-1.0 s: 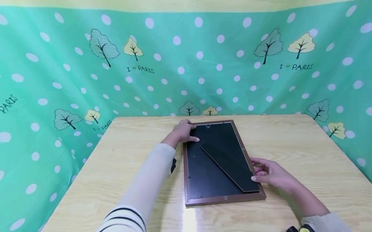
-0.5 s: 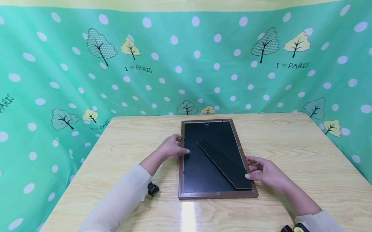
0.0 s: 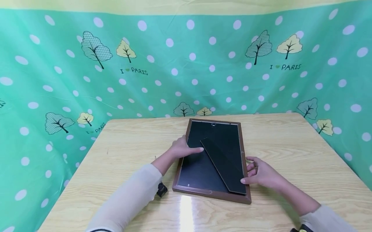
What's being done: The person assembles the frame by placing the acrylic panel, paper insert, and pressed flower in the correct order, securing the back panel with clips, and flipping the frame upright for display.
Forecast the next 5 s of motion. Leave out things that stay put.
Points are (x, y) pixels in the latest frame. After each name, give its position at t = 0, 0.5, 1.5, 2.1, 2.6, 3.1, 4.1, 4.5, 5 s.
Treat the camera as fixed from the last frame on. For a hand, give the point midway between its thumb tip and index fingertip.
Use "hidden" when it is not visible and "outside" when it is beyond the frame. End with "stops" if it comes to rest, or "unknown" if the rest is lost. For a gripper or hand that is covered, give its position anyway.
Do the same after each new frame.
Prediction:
left hand: (191, 143) (192, 143) (208, 182) (212, 171) (214, 170) (211, 168) (180, 155) stops
right hand: (243, 170) (239, 171) (240, 166) (240, 167) (239, 169) (239, 169) (229, 173) stops

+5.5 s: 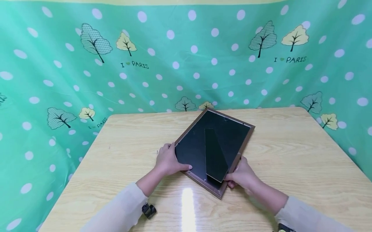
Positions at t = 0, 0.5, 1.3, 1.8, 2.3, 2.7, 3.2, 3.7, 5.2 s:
left hand: (180, 154) (175, 152) (172, 140) (169, 140) (168, 140) (168, 141) (169, 137) (170, 141) (170, 140)
right hand: (229, 169) (247, 157) (251, 153) (248, 155) (247, 154) (246, 154) (256, 154) stops

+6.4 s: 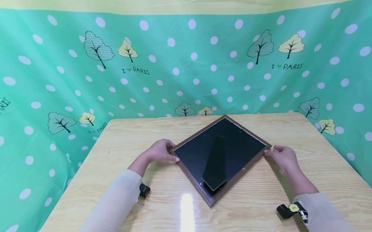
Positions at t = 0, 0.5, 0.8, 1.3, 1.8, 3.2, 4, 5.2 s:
brown wooden picture frame: (219, 154) (227, 160) (225, 162) (223, 160) (220, 157) (217, 144) (211, 129) (203, 114)
left hand: (175, 156) (185, 157) (190, 155) (187, 158) (182, 159) (178, 155) (175, 135) (173, 132)
right hand: (270, 150) (265, 159) (259, 164) (256, 157) (255, 153) (250, 135) (244, 119) (221, 135)

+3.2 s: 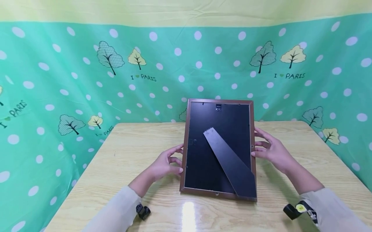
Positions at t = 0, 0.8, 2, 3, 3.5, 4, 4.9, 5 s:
brown wooden picture frame: (219, 148) (214, 133) (206, 119) (207, 115) (214, 114) (224, 117) (213, 120) (214, 122)
left hand: (181, 158) (179, 139) (177, 135) (180, 139) (190, 142) (200, 146) (178, 144) (178, 144)
right hand: (253, 140) (246, 125) (224, 140) (229, 141) (237, 144) (246, 146) (237, 154) (237, 156)

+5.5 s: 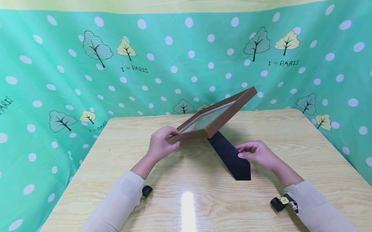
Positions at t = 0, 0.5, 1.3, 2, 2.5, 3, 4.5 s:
brown wooden picture frame: (212, 118) (213, 120) (214, 122) (209, 124) (206, 125) (206, 126) (207, 129)
left hand: (176, 138) (178, 139) (180, 144) (184, 152) (164, 141) (165, 149) (170, 165)
right hand: (236, 152) (242, 147) (246, 107) (241, 106) (240, 109) (241, 113) (242, 100)

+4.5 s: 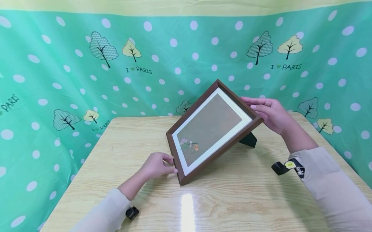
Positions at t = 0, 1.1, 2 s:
brown wooden picture frame: (210, 130) (207, 132) (206, 137)
left hand: (173, 165) (164, 134) (165, 153)
right hand: (245, 102) (257, 115) (247, 105)

